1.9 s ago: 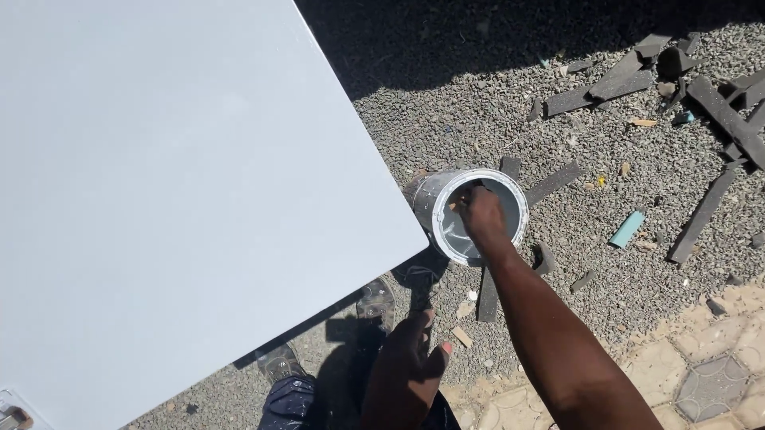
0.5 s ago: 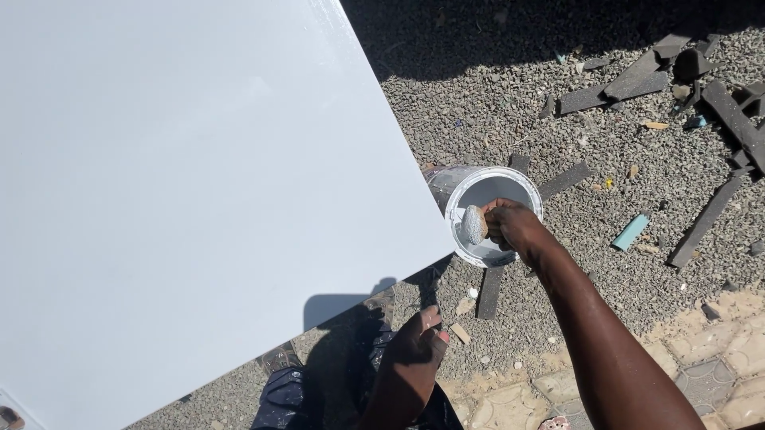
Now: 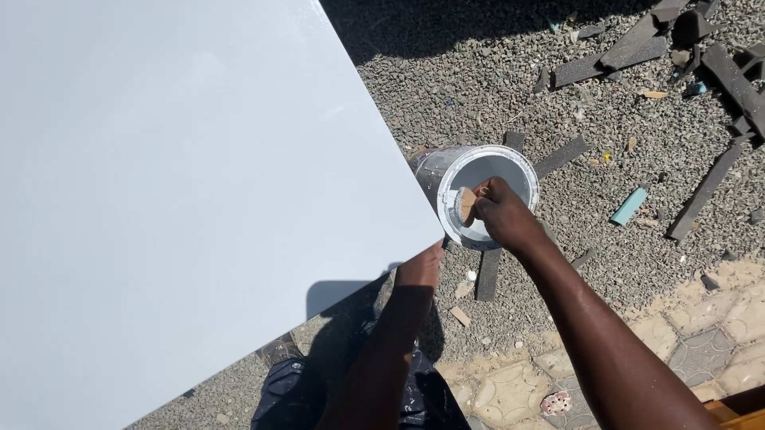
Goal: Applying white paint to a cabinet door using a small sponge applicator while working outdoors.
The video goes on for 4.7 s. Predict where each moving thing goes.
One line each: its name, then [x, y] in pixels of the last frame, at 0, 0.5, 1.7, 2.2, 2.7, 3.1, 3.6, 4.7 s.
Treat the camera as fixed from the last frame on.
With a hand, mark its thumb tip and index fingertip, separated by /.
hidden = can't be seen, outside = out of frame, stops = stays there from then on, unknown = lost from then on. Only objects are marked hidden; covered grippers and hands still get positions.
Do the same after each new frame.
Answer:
small round sponge paint applicator: [467, 205] [465, 236] [467, 223] [484, 215] [484, 243] [470, 231] [465, 192] [472, 223]
left hand: [444, 242]/[437, 229] [413, 230]/[425, 224] [439, 228]/[434, 221] [435, 221]/[427, 230] stops
right hand: [481, 203]/[472, 200] [471, 221]/[468, 233] [473, 224]/[473, 222] [483, 211]/[486, 207] [489, 229]/[478, 233] [490, 222]/[473, 222] [468, 199]/[468, 195] [489, 220]/[479, 220]

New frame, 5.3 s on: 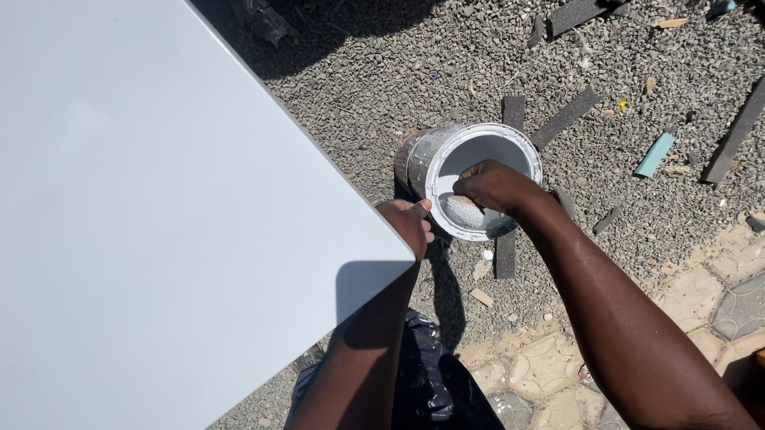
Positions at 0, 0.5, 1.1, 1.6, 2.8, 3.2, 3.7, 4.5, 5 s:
small round sponge paint applicator: [463, 210] [504, 229] [330, 402] [233, 387] [291, 357] [292, 364] [258, 361] [184, 415] [426, 216]
left hand: [423, 202]/[418, 213] [432, 243]/[436, 231] [107, 405]/[149, 376] [127, 280]/[96, 245] [177, 285]/[119, 236] [162, 292]/[122, 242] [151, 289]/[108, 251] [174, 292]/[127, 249] [170, 298]/[124, 260]
right hand: [456, 193]/[466, 203] [497, 214]/[476, 213] [345, 427]/[335, 360] [229, 390]/[233, 374] [292, 363]/[296, 356] [304, 380]/[290, 350] [257, 380]/[264, 351] [182, 421]/[189, 410] [434, 215]/[449, 209]

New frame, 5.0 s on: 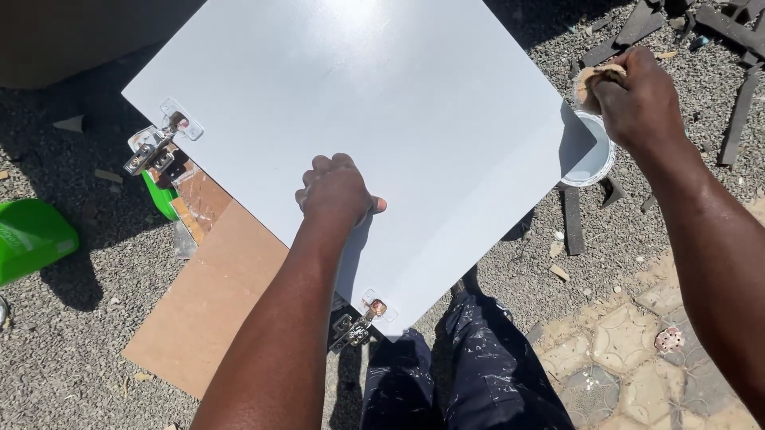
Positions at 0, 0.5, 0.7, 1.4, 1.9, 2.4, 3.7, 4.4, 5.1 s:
small round sponge paint applicator: [592, 87] [476, 176] [581, 68] [571, 75] [339, 282] [535, 70] [387, 236] [406, 310] [487, 278]
left hand: [384, 200]/[344, 180] [377, 198]/[342, 179] [373, 197]/[339, 178] [376, 184]/[345, 178] [370, 167]/[337, 177] [368, 154]/[339, 172] [356, 149]/[341, 147] [378, 169]/[342, 147] [368, 166]/[348, 171]
right hand: [600, 80]/[607, 78] [491, 176]/[487, 172] [583, 66]/[588, 58] [577, 69]/[571, 70] [354, 292]/[347, 280] [544, 60]/[552, 53] [382, 229]/[398, 232] [407, 301]/[410, 304] [502, 284]/[497, 272]

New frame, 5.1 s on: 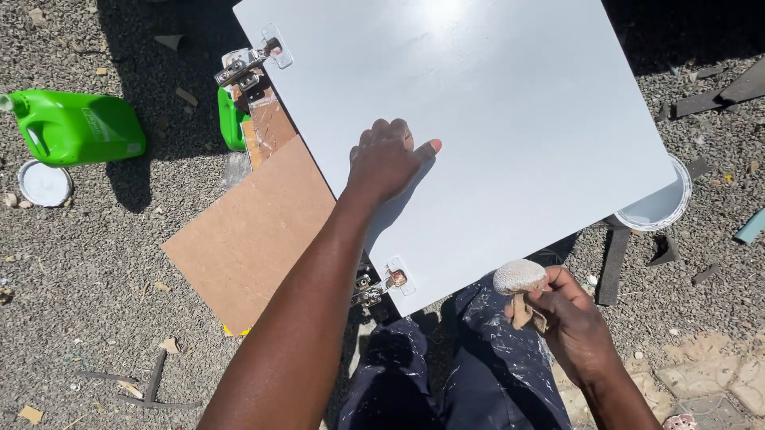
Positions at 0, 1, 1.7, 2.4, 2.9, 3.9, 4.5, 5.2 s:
small round sponge paint applicator: [521, 284] [624, 188] [624, 204] [618, 205] [714, 179] [497, 184] [514, 236] [656, 139]
left hand: [433, 142]/[409, 144] [675, 268]/[640, 248] [665, 273]/[630, 246] [664, 273]/[641, 254] [659, 265]/[631, 291] [405, 65]/[392, 123] [443, 105]/[412, 153] [446, 112]/[417, 168]
right hand: [536, 293]/[532, 280] [622, 190]/[615, 189] [639, 197]/[634, 197] [625, 192]/[621, 202] [725, 171]/[700, 170] [509, 182]/[511, 173] [535, 236]/[517, 214] [682, 142]/[659, 141]

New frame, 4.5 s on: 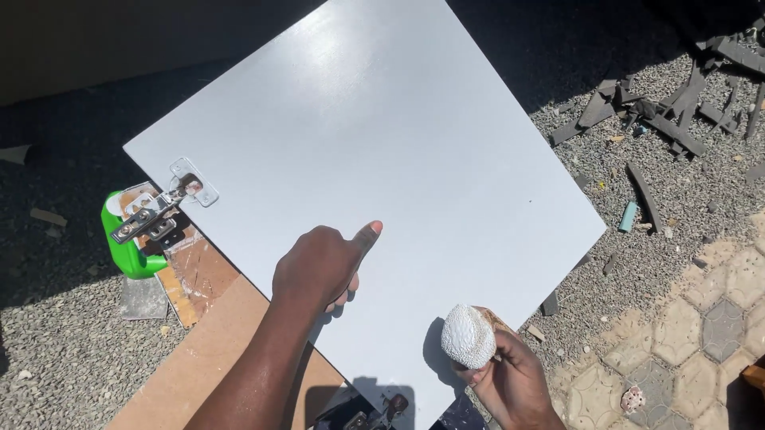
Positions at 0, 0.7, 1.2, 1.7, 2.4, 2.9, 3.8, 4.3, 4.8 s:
small round sponge paint applicator: [469, 336] [572, 232] [568, 239] [588, 216] [491, 285] [450, 294] [597, 165] [417, 323] [406, 321]
left hand: [373, 226]/[351, 286] [374, 223]/[356, 289] [375, 224]/[356, 287] [380, 222]/[361, 285] [384, 218]/[364, 279] [384, 211]/[368, 267] [385, 219]/[361, 276] [375, 218]/[354, 276] [373, 214]/[353, 274]
right hand: [491, 338]/[464, 307] [593, 234]/[575, 234] [596, 241]/[577, 245] [611, 219]/[590, 225] [515, 280]/[497, 263] [450, 311]/[448, 286] [590, 171]/[591, 166] [425, 350]/[423, 315] [414, 317]/[420, 315]

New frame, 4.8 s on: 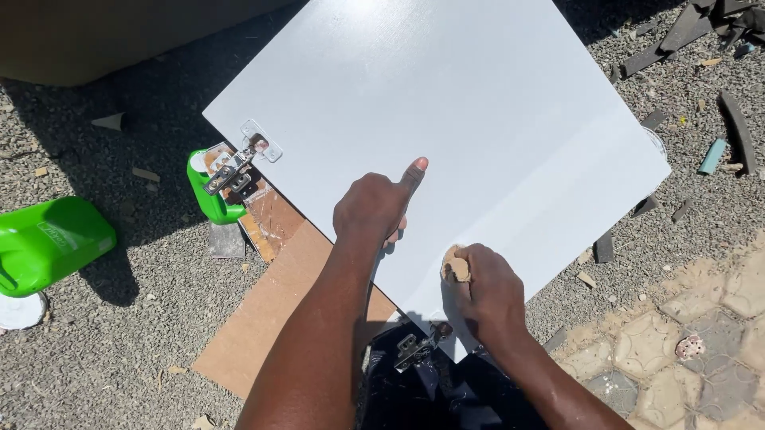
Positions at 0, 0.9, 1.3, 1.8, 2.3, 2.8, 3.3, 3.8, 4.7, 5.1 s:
small round sponge paint applicator: [454, 265] [428, 286] [577, 143] [619, 100] [390, 289] [551, 124] [551, 130] [661, 99] [606, 176] [589, 174]
left hand: [419, 159]/[401, 219] [413, 158]/[400, 224] [415, 162]/[401, 227] [413, 159]/[403, 227] [402, 160]/[395, 225] [408, 160]/[403, 226] [397, 167]/[395, 226] [409, 163]/[402, 231] [710, 250]/[675, 223] [663, 266]/[626, 234]
right hand: [463, 262]/[468, 260] [448, 279]/[439, 265] [578, 143]/[581, 148] [607, 110]/[614, 105] [401, 292]/[399, 289] [553, 123]/[558, 130] [556, 132]/[553, 141] [680, 92]/[682, 89] [609, 180]/[610, 170] [592, 177]/[588, 179]

